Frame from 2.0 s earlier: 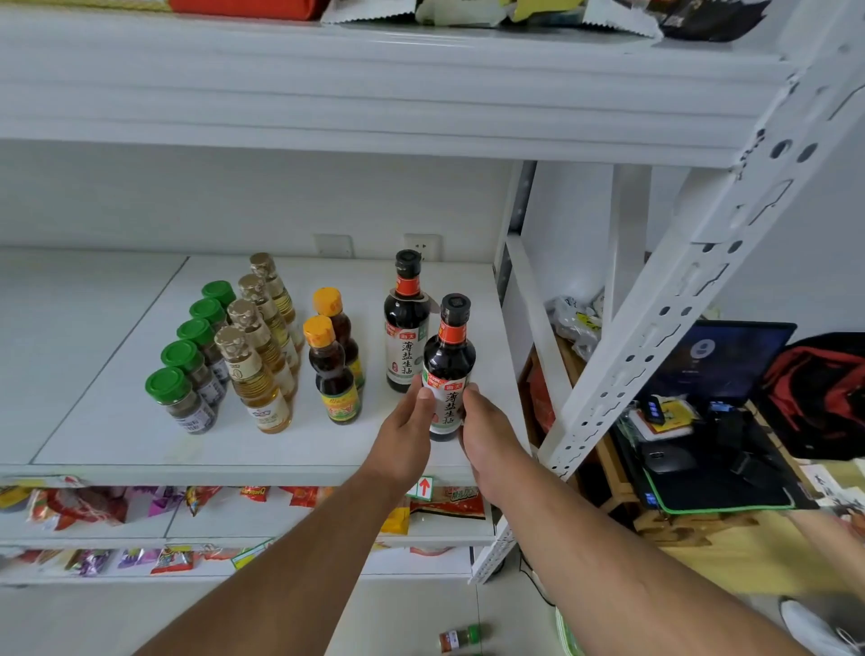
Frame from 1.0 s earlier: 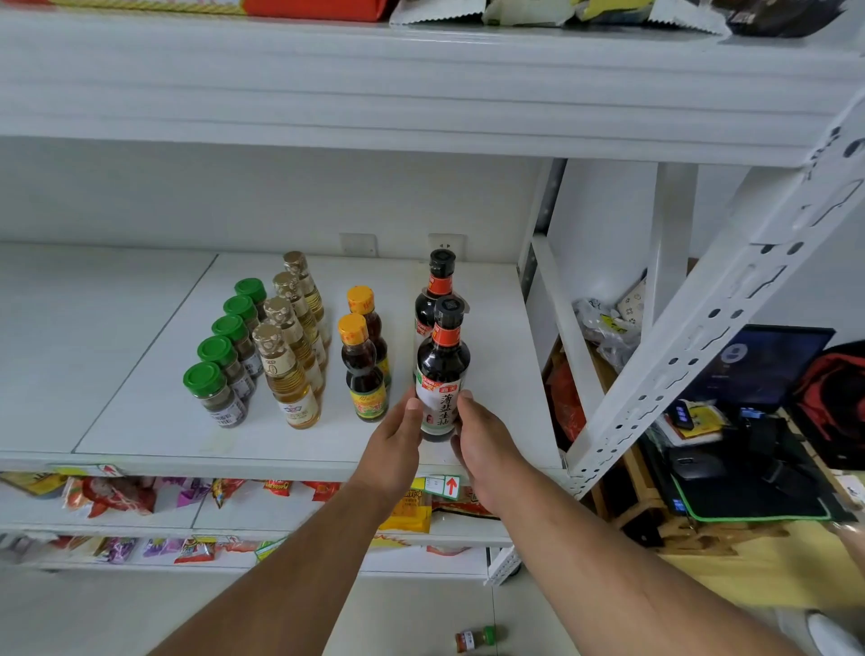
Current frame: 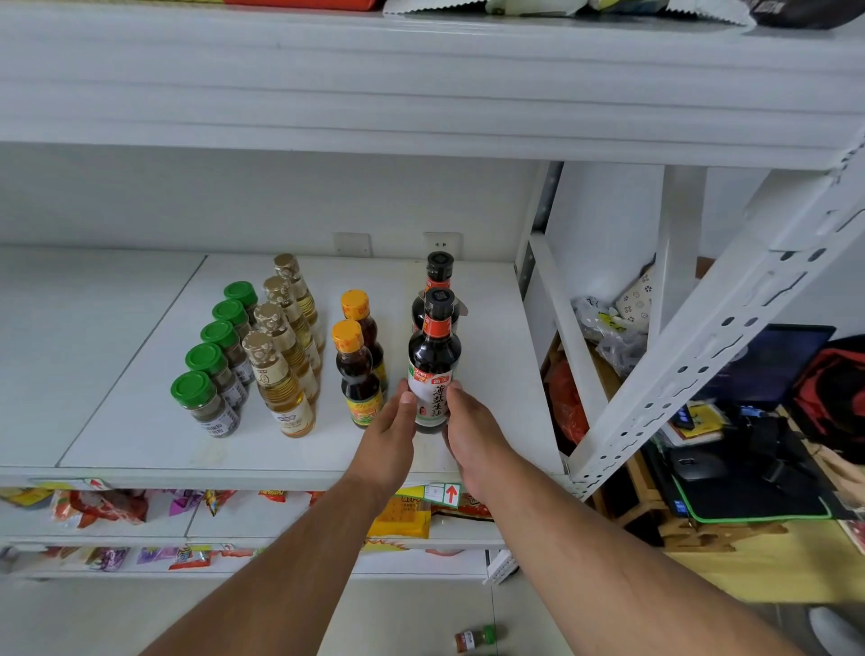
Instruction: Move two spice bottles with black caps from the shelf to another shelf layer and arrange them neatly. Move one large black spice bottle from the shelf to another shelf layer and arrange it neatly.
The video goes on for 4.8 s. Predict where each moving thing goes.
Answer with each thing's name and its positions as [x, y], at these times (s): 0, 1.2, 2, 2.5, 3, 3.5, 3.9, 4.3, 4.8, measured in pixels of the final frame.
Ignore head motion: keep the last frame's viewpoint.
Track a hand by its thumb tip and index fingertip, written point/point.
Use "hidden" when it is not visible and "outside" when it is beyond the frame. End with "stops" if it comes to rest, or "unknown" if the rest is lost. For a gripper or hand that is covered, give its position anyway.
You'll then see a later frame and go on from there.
left hand: [413, 392]/[430, 378] [414, 401]/[424, 385] [419, 468]/[391, 442] outside outside unknown
right hand: [449, 383]/[428, 383] [453, 390]/[441, 391] [481, 446]/[466, 467] outside/[340, 648] outside unknown

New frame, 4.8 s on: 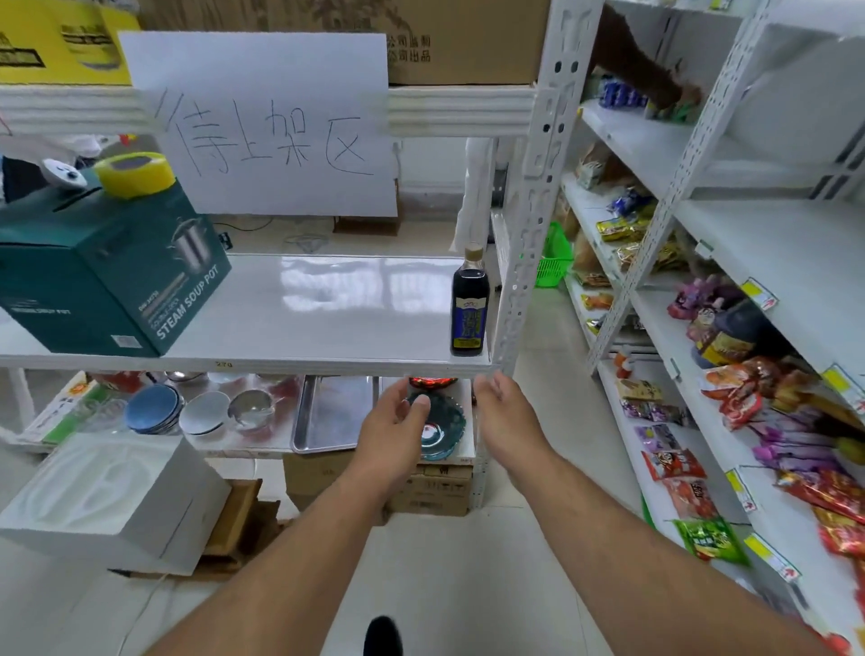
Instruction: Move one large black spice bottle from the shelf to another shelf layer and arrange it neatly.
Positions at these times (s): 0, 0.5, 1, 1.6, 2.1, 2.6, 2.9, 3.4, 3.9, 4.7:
large dark bottle with blue label: [469, 304] [469, 304] [472, 301] [467, 305] [443, 290] [551, 330] [748, 464] outside outside outside
left hand: [421, 398]/[419, 381] [420, 326]/[412, 314] [454, 303]/[440, 289] [455, 311]/[457, 289] [426, 293]/[440, 276] [513, 327]/[536, 301] [673, 429]/[691, 383] outside outside outside
right hand: [480, 375]/[471, 389] [470, 317]/[487, 319] [463, 307]/[496, 299] [462, 311]/[478, 292] [433, 289]/[452, 279] [530, 345]/[568, 336] [711, 465]/[780, 483] outside outside outside

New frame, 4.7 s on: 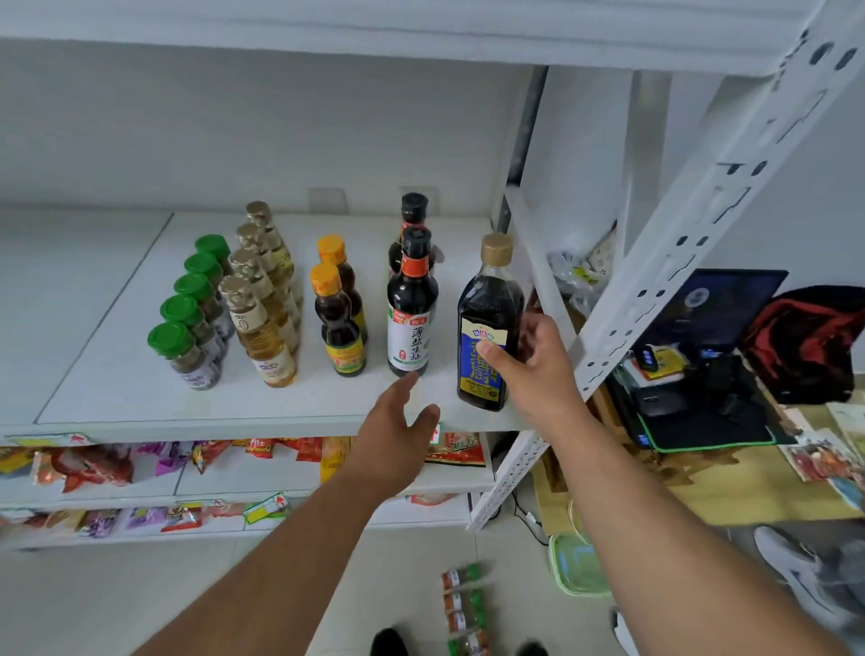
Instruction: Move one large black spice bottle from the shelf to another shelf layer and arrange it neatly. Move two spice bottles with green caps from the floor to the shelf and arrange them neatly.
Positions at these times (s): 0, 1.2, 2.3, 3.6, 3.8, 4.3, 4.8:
large dark bottle with blue label: [488, 327] [490, 315] [491, 307] [489, 319] stops
left hand: [432, 400]/[410, 367] [470, 378]/[473, 337] [477, 353]/[468, 326] outside/[428, 612] outside/[442, 628] outside outside
right hand: [482, 347]/[508, 325] [514, 343]/[495, 333] [520, 329]/[507, 326] [554, 653]/[545, 642] outside outside [483, 653]/[483, 638]

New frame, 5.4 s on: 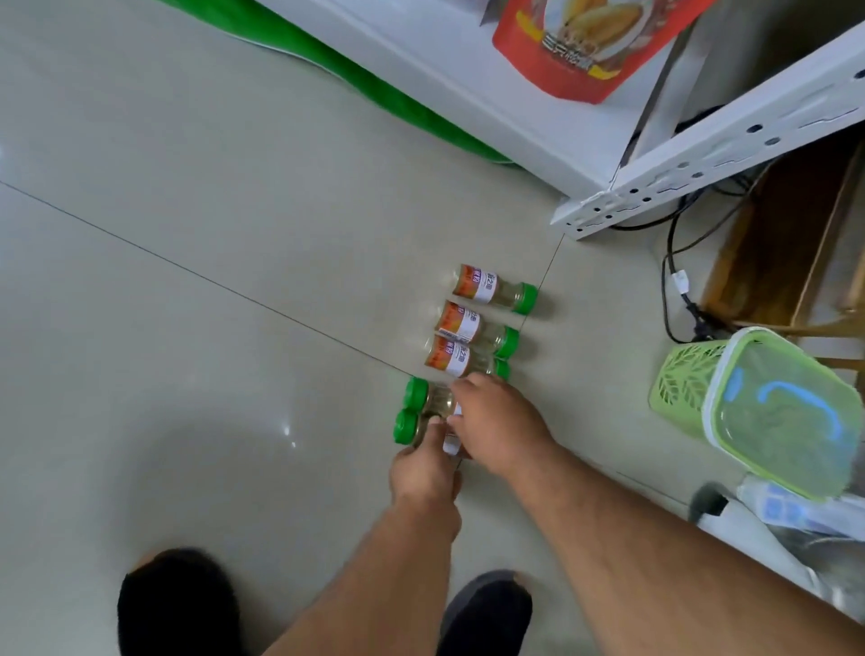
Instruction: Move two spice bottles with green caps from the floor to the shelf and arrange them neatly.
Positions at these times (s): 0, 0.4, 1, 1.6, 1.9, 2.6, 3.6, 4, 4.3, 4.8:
green-capped spice jar with orange label: [424, 433] [380, 465] hidden hidden hidden hidden hidden hidden hidden hidden
green-capped spice jar with orange label: [438, 399] [398, 430] hidden hidden hidden hidden hidden hidden hidden hidden
left hand: [440, 420]/[450, 432] [385, 455]/[386, 460] unknown
right hand: [451, 414]/[457, 399] [394, 445]/[408, 420] unknown

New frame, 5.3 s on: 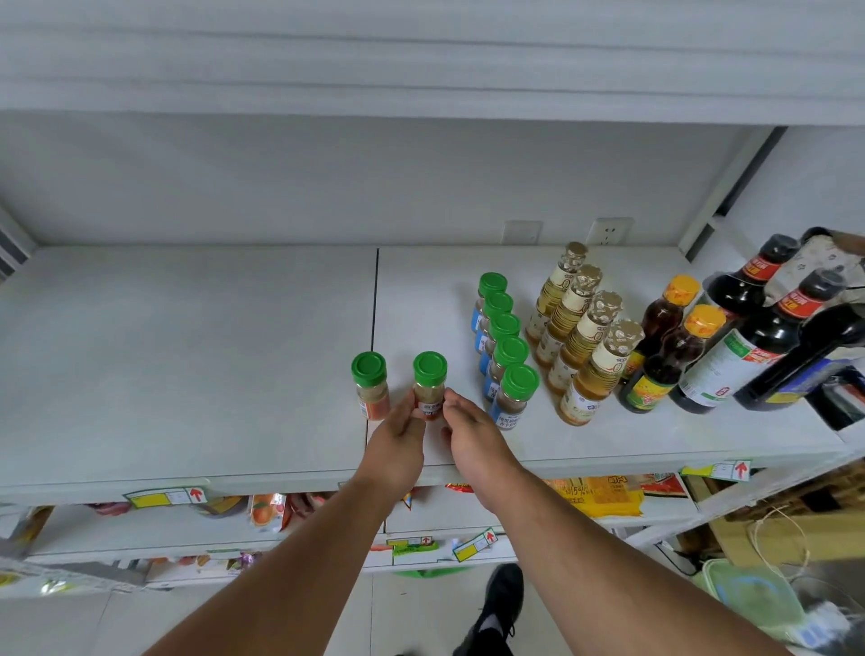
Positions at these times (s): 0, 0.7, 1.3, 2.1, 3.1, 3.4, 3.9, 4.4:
green-capped spice jar with orange label: [372, 385] [372, 385] [372, 385] [372, 385] [372, 385] [414, 388] [419, 387] [430, 366]
green-capped spice jar with orange label: [430, 385] [426, 315] [427, 305] stops
left hand: [422, 415]/[435, 396] [424, 349]/[421, 323] [428, 338]/[425, 311] [350, 440]/[358, 420] [379, 432]/[376, 382] [391, 453]/[409, 395] [400, 445]/[415, 392] [409, 424]/[423, 373]
right hand: [446, 406]/[436, 389] [439, 332]/[420, 328] [441, 322]/[423, 319] [421, 418]/[418, 395] [433, 420]/[422, 413] [434, 410]/[415, 388] [440, 423]/[426, 392] [447, 397]/[438, 367]

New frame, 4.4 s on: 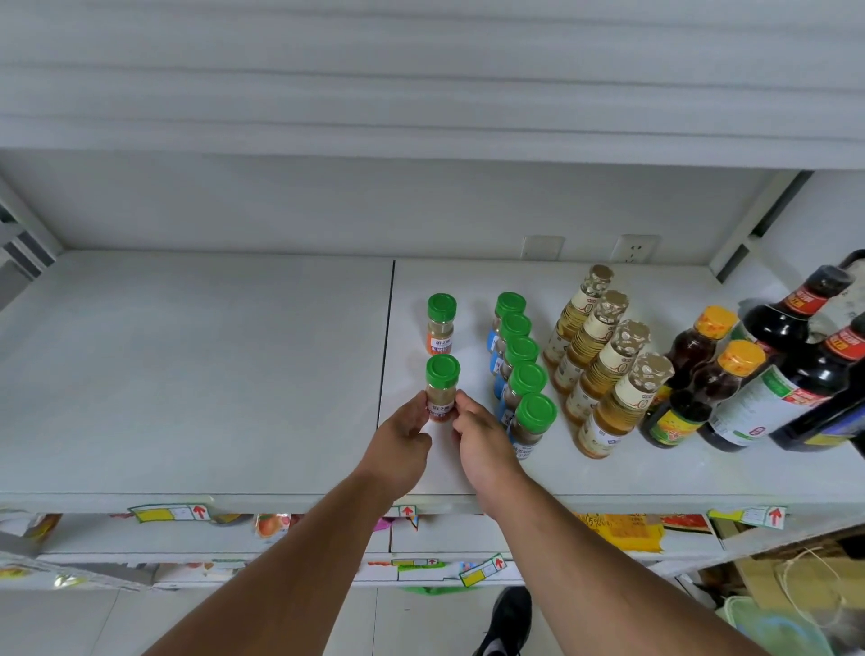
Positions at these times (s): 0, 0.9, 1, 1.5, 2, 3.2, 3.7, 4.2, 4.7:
green-capped spice jar with orange label: [442, 388] [443, 346] [443, 347] [440, 349] [440, 349] [440, 349] [440, 349] [440, 349] hidden
left hand: [418, 447]/[434, 394] [425, 400]/[444, 355] [424, 400]/[444, 353] [426, 385]/[420, 353] [417, 415]/[411, 382] outside outside unknown
right hand: [459, 423]/[450, 390] [455, 372]/[443, 345] [455, 371]/[444, 345] [457, 367]/[455, 344] [442, 413]/[451, 386] outside outside unknown

